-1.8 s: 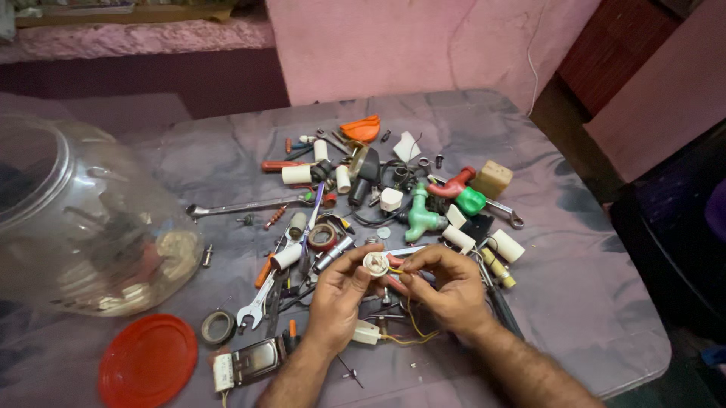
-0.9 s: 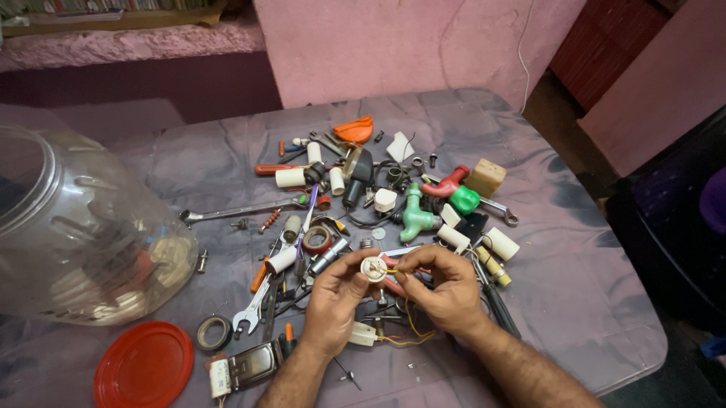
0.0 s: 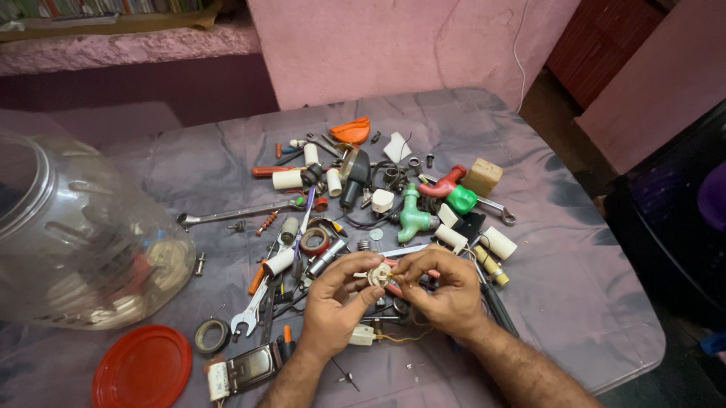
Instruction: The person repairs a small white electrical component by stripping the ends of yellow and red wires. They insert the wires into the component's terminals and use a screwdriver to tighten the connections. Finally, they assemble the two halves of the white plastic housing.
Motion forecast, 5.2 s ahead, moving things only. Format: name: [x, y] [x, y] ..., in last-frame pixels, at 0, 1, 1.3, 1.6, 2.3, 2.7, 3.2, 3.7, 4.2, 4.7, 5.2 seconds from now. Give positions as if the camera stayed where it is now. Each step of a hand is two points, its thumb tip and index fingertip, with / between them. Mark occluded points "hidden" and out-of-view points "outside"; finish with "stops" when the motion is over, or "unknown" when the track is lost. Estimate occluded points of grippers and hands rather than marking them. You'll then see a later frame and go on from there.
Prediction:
small round white electrical component: [379, 275] [349, 290] [366, 277] [358, 279] [340, 283] [348, 285] [358, 287] hidden hidden hidden [354, 283]
left hand: [381, 291]/[377, 263] [375, 282]/[374, 281] [357, 272]/[360, 278] [379, 283]/[374, 262] [365, 278]/[370, 265] [375, 283]/[371, 273] [377, 285]/[368, 256] [377, 280]/[379, 276] [372, 278]/[370, 265] [375, 284]/[373, 270] [378, 285]/[360, 255]
right hand: [397, 283]/[411, 278] [393, 283]/[403, 281] [391, 282]/[398, 277] [397, 275]/[404, 267] [395, 275]/[399, 268] [394, 279]/[398, 271] [397, 273]/[403, 264] [397, 279]/[397, 269] [394, 276]/[400, 268] [392, 279]/[398, 270] [400, 269]/[406, 258]

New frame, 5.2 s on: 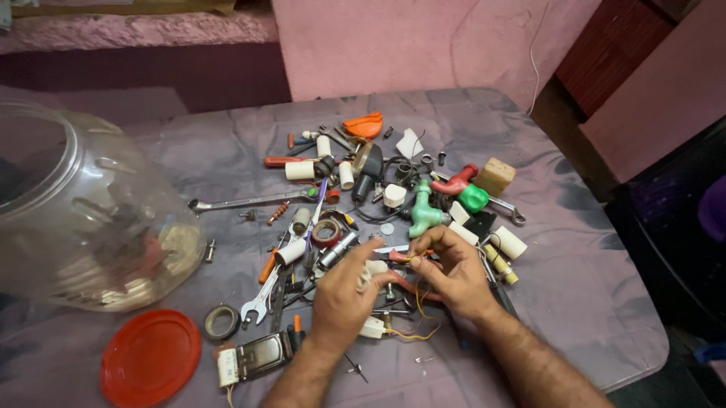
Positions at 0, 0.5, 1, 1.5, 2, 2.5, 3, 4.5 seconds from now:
small round white electrical component: [370, 273] [368, 278] hidden hidden hidden [357, 270] [360, 254] [375, 260]
yellow and red wires with white connector block: [422, 315] [420, 315] [422, 327] [416, 320] [415, 299] [409, 317] [412, 294] [413, 302]
left hand: [393, 276]/[377, 246] [392, 270]/[393, 267] [395, 284]/[393, 268] [380, 281]/[383, 284] [382, 256]/[378, 238] [380, 258]/[377, 253] [374, 260]/[372, 235] [380, 275]/[372, 219]
right hand: [413, 262]/[420, 252] [408, 266]/[412, 256] [417, 279]/[418, 275] [392, 276]/[394, 267] [402, 252]/[402, 249] [390, 252]/[393, 248] [402, 244]/[401, 235] [397, 266]/[394, 257]

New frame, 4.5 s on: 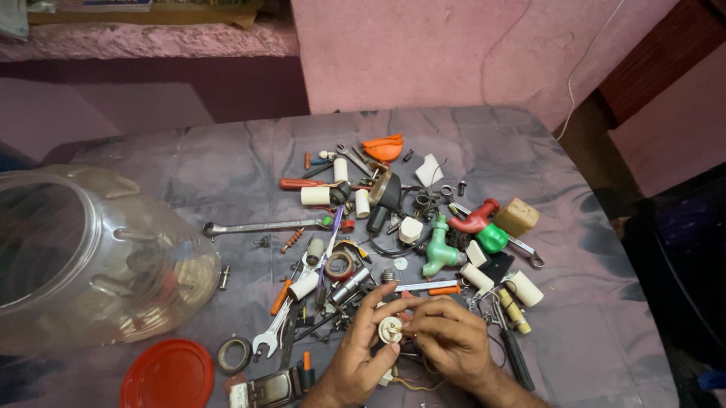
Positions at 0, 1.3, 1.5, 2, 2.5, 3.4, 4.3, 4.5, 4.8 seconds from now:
small round white electrical component: [390, 330] [398, 335] [398, 337] [399, 332] [401, 323] [402, 333] stops
yellow and red wires with white connector block: [427, 376] [429, 381] [430, 381] [428, 385] [425, 381] [424, 386] [425, 394] stops
left hand: [394, 346]/[390, 284] [395, 346]/[401, 316] [395, 346]/[405, 319] [397, 342]/[400, 316] [401, 338]/[395, 315] [404, 347]/[404, 320] stops

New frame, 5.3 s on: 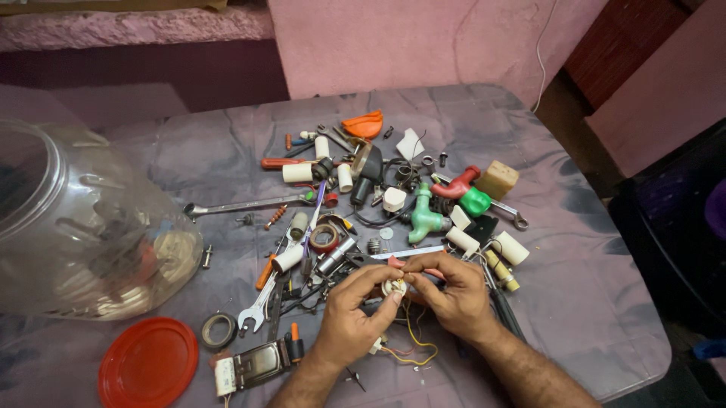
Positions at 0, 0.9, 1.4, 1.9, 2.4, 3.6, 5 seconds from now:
small round white electrical component: [394, 287] [388, 280] [378, 273] [380, 273] [379, 270] [369, 265] [385, 285]
yellow and red wires with white connector block: [411, 334] [415, 330] [414, 338] [418, 339] [419, 328] [412, 313] [411, 318]
small dark-handled screwdriver: hidden hidden hidden hidden hidden [453, 294] [423, 259]
left hand: [397, 295]/[396, 273] [394, 291]/[391, 267] [379, 281]/[380, 261] [379, 277]/[384, 261] [388, 280]/[377, 258] [376, 276]/[366, 255] [400, 295]/[386, 269]
right hand: [410, 275]/[411, 269] [422, 262]/[418, 258] [407, 282]/[416, 262] [413, 291]/[415, 282] [409, 283]/[411, 271] [465, 307]/[465, 294] [436, 264]/[438, 249]

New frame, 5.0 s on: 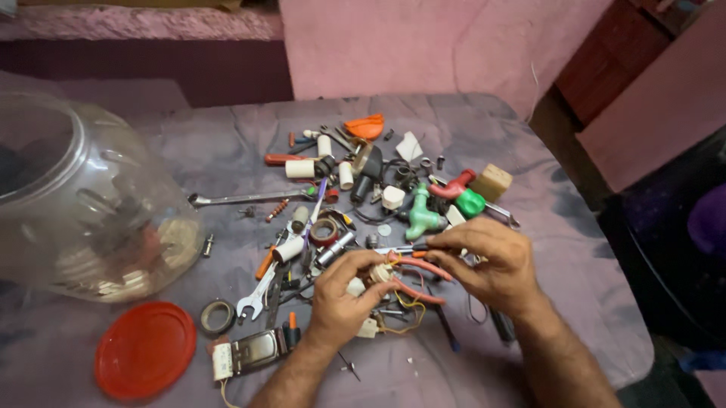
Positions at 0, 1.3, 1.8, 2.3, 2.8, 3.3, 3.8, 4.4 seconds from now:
small dark-handled screwdriver: [420, 247] [424, 267] stops
right hand: [432, 253]/[435, 237] [434, 273]/[424, 262] [431, 271]/[426, 260] [430, 271]/[425, 260] [428, 272]/[422, 259] [434, 270]/[422, 261] [424, 270]/[419, 257] [424, 277]/[419, 258]

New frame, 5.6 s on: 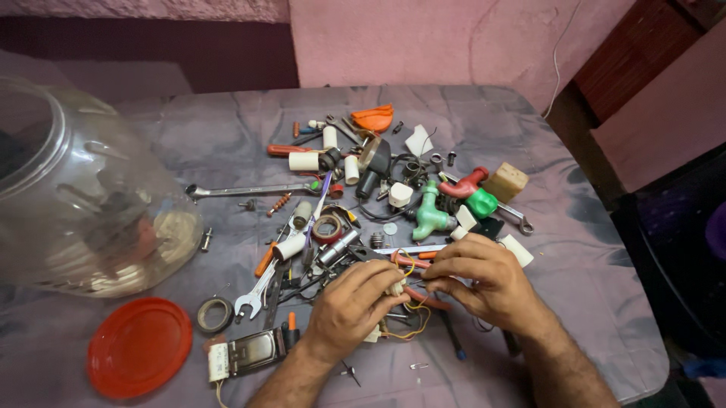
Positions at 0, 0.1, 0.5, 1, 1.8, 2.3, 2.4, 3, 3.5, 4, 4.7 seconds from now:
small round white electrical component: [396, 288] [396, 288] [393, 287] [394, 286] [359, 258] [362, 258] [364, 261] [367, 263] [382, 269] stops
yellow and red wires with white connector block: [416, 309] [416, 309] [415, 309] [418, 309] [411, 299] [407, 300] [407, 305] [405, 300] [415, 320] [414, 309] [413, 315]
small dark-handled screwdriver: [429, 281] [428, 281] [428, 281] [428, 280] [426, 267] [401, 264] hidden hidden hidden hidden hidden
left hand: [406, 300]/[399, 272] [405, 299]/[398, 271] [405, 298]/[397, 271] [405, 299]/[397, 272] [372, 268]/[358, 244] [375, 270]/[362, 247] [376, 270]/[364, 247] [380, 271]/[367, 246] [379, 275]/[385, 260] [392, 286]/[376, 257] [397, 286]/[379, 258]
right hand: [433, 289]/[430, 272] [432, 289]/[430, 272] [434, 287]/[429, 273] [434, 288]/[429, 271] [426, 275]/[429, 260] [401, 278]/[402, 260] [391, 280]/[393, 261] [410, 268]/[399, 247] [408, 282]/[408, 270] stops

